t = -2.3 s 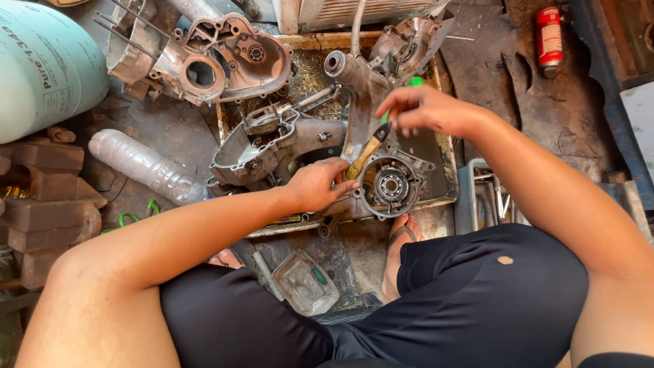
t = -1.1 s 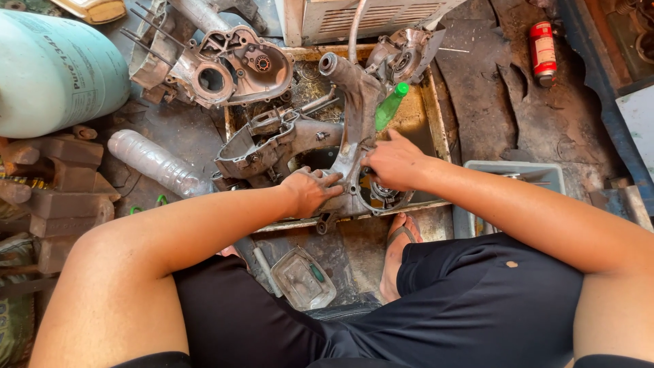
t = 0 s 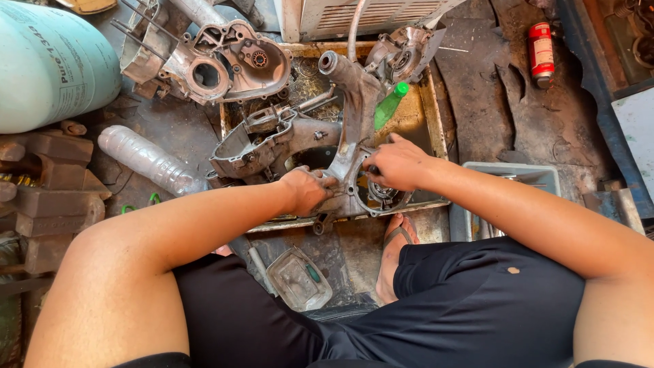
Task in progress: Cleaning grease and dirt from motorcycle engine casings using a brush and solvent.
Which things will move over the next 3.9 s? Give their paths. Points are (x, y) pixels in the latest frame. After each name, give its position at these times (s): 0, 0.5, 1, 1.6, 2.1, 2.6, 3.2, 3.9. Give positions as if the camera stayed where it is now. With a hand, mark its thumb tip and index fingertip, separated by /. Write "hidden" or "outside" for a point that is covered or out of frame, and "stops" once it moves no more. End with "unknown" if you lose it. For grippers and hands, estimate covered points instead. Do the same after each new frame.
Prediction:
right hand: (369, 179)/(374, 175) (371, 180)/(377, 178) (372, 183)/(386, 187) (369, 174)/(374, 172) (369, 179)/(373, 179) (368, 181)/(374, 181) (371, 182)/(383, 184) (374, 179)/(385, 183)

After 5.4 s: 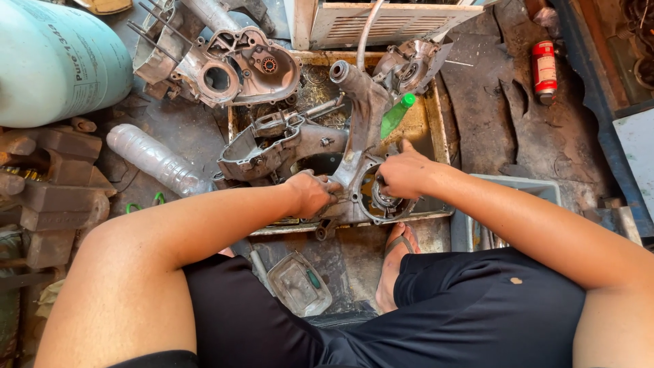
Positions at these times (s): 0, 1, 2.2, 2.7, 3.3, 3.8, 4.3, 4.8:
right hand: (384, 192)/(397, 193) (377, 190)/(387, 194) (378, 192)/(394, 196) (381, 192)/(392, 191) (369, 191)/(380, 194) (372, 188)/(386, 190) (370, 182)/(377, 182) (372, 187)/(379, 186)

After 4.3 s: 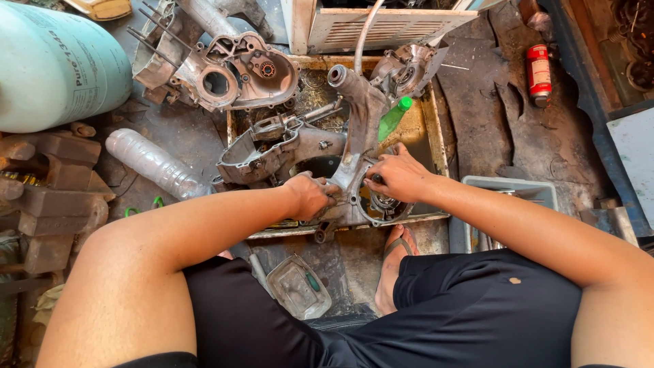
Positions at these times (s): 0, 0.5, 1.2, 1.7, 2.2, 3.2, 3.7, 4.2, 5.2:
small paintbrush with yellow and black handle: (376, 178) (378, 184) (372, 181) (376, 182) (376, 179) (374, 181) (371, 164) (360, 184) (356, 188)
green plastic bottle: (392, 120) (392, 120) (392, 120) (392, 120) (392, 120) (392, 120) (392, 120) (392, 114) (399, 131)
left hand: (320, 212)/(330, 204) (319, 211)/(330, 203) (319, 210)/(330, 204) (320, 211)/(330, 204) (320, 210)/(330, 204) (319, 211)/(332, 205) (372, 183)/(362, 177) (366, 196)/(354, 191) (355, 201)/(348, 190)
right hand: (369, 184)/(376, 184) (371, 189)/(377, 188) (365, 189)/(370, 190) (375, 192)/(392, 192) (376, 186)/(389, 188) (373, 192)/(386, 188) (368, 165)/(369, 164) (402, 115)/(411, 80) (381, 141)/(383, 115)

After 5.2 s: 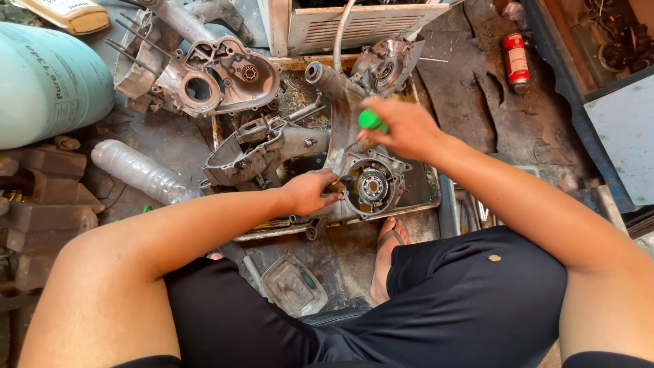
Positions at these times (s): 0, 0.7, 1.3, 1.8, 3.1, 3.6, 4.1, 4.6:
small paintbrush with yellow and black handle: (340, 183) (330, 183) (332, 181) (332, 182) (322, 175) (323, 172) stops
green plastic bottle: (376, 124) (467, 130) (468, 132) (453, 133) (427, 130) (445, 135) (453, 125) (427, 124)
left hand: (340, 195)/(334, 186) (328, 193)/(325, 185) (329, 193)/(327, 184) (330, 194)/(326, 185) (326, 184)/(322, 168) (326, 183)/(322, 165) stops
right hand: (359, 134)/(359, 108) (407, 146)/(413, 142) (412, 150)/(413, 145) (402, 147)/(402, 150) (391, 168)/(385, 165) (393, 131)/(394, 128) (400, 129)/(402, 132) (374, 146)/(373, 134)

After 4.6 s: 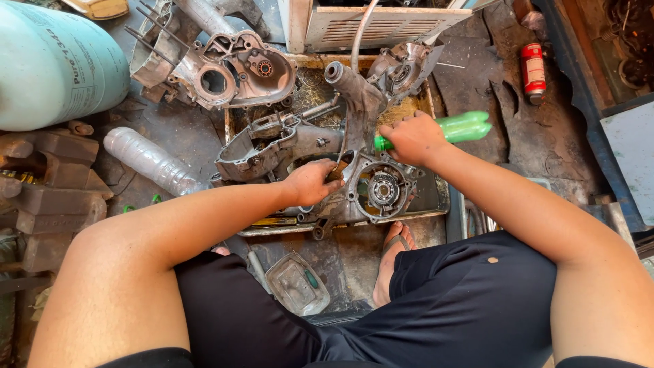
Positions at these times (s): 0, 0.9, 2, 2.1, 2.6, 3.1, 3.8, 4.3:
small paintbrush with yellow and black handle: (337, 170) (340, 157) (379, 154) (385, 163) (375, 170) (367, 174) (366, 178) (364, 182)
green plastic bottle: (445, 131) (389, 123) (395, 127) stops
left hand: (340, 180)/(336, 163) (347, 165)/(339, 163) (339, 200)/(337, 175) (322, 212)/(331, 189) (316, 215)/(328, 200) stops
right hand: (390, 149)/(389, 137) (395, 117)/(394, 104) (371, 168)/(384, 171) (377, 177)/(385, 179) (371, 183)/(383, 181) (365, 186)/(380, 182) (368, 191)/(382, 191) (364, 194)/(378, 191)

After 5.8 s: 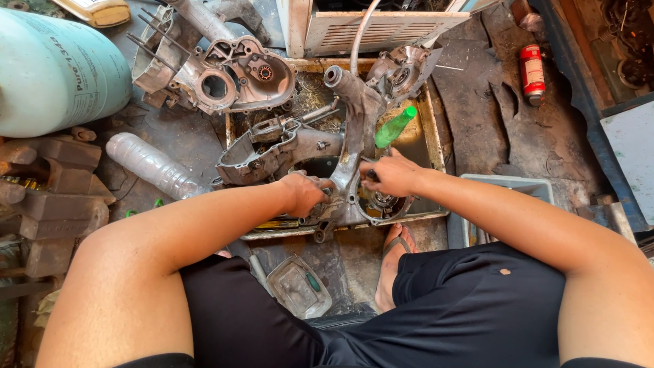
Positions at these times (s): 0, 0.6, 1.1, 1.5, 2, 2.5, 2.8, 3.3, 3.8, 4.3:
small paintbrush with yellow and black handle: (371, 176) (368, 183) (363, 191) (365, 173) (364, 178) (363, 180) (365, 187) (363, 189) (365, 181) (363, 183)
right hand: (363, 188)/(366, 185) (364, 192)/(368, 190) (362, 197)/(366, 196) (363, 179)/(372, 179) (362, 186)/(371, 183) (362, 187)/(370, 184) (362, 197)/(374, 193) (363, 197)/(373, 191) (364, 187)/(374, 184) (361, 189)/(379, 187)

